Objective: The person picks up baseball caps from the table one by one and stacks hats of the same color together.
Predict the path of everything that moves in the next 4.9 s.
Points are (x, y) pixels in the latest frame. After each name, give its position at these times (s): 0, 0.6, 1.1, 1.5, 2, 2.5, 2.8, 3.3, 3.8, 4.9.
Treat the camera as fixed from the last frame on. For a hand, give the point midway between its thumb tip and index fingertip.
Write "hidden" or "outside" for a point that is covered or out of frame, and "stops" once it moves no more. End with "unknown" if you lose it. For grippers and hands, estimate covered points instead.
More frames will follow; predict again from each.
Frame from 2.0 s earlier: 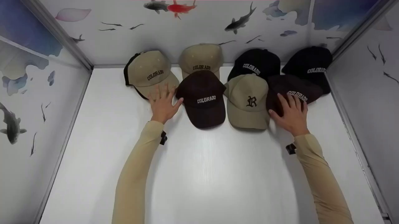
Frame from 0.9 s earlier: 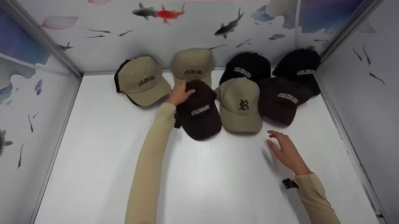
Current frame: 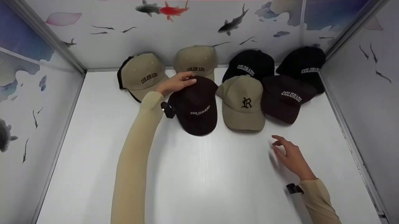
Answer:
maroon Colorado cap: (195, 105) (186, 100) (160, 113) (152, 126) (147, 131) (147, 129) stops
left hand: (199, 82) (185, 79) (167, 89) (157, 100) (146, 104) (146, 101) (143, 101) (140, 106) (142, 116) (158, 154)
right hand: (275, 142) (275, 143) (272, 145) (269, 148) (270, 150) (270, 151) (271, 150) (282, 143) (298, 124) (316, 93)

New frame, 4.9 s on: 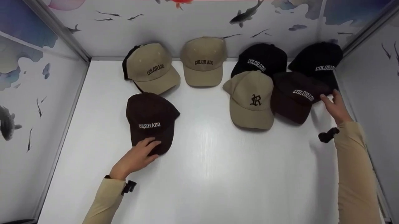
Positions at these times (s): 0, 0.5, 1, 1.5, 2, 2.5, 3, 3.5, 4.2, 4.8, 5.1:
maroon Colorado cap: (297, 96) (296, 100) (298, 104) (301, 104) (301, 102) (309, 112) (304, 105) (265, 110) (203, 127) (162, 139) (149, 134)
left hand: (163, 149) (162, 146) (158, 145) (145, 143) (144, 143) (144, 143) (144, 143) (144, 143) (143, 144) (136, 145) (129, 146)
right hand: (330, 93) (324, 95) (323, 98) (324, 90) (321, 92) (318, 89) (312, 88) (279, 93) (212, 115) (163, 125) (150, 116)

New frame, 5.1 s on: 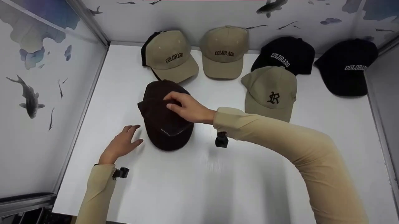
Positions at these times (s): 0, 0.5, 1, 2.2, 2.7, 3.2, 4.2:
maroon Colorado cap: (166, 123) (165, 115) (165, 114) (170, 112) stops
khaki cap with letter R: (271, 95) (271, 95) (271, 95) (268, 97) (270, 99) (272, 104) (229, 117)
left hand: (145, 133) (147, 142) (163, 142) (166, 137) (166, 136) (166, 137) (175, 138)
right hand: (169, 105) (161, 89) (166, 86) (268, 80) (288, 76) (291, 86) (239, 101)

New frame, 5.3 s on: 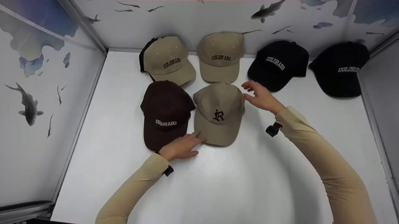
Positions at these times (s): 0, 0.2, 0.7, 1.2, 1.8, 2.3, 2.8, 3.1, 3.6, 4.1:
khaki Colorado cap: (170, 61) (170, 61) (170, 61) (170, 61) (170, 61) (173, 61) (178, 64) (181, 66) (183, 64) (192, 57)
right hand: (246, 93) (247, 101) (241, 126) (233, 133) stops

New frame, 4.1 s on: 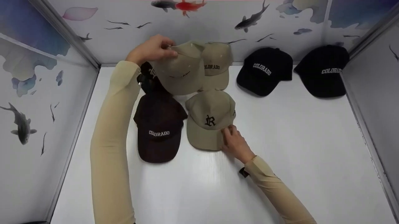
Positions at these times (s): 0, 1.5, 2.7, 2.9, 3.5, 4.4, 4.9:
khaki Colorado cap: (179, 68) (212, 133) (212, 126) stops
left hand: (180, 55) (229, 114) (225, 110) (225, 109) (217, 123) (208, 151) (205, 152)
right hand: (225, 138) (251, 153) (264, 160) (262, 160) (261, 161) (259, 139) (253, 110)

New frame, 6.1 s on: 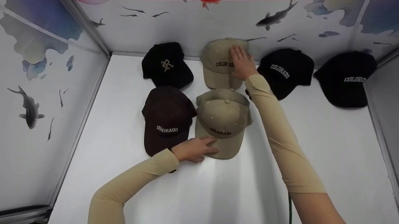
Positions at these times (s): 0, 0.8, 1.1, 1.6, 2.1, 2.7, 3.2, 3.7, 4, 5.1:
khaki Colorado cap: (224, 63) (223, 69) (220, 74) (224, 75) (235, 58) (249, 86) (228, 130) (220, 136) (222, 135) (222, 129)
left hand: (213, 154) (215, 154) (215, 154) (214, 154) (215, 154) (215, 152) (203, 150) (210, 155) stops
right hand: (236, 62) (230, 66) (228, 72) (232, 72) (249, 49) (268, 77) (241, 121) (228, 126) (227, 123) (227, 118)

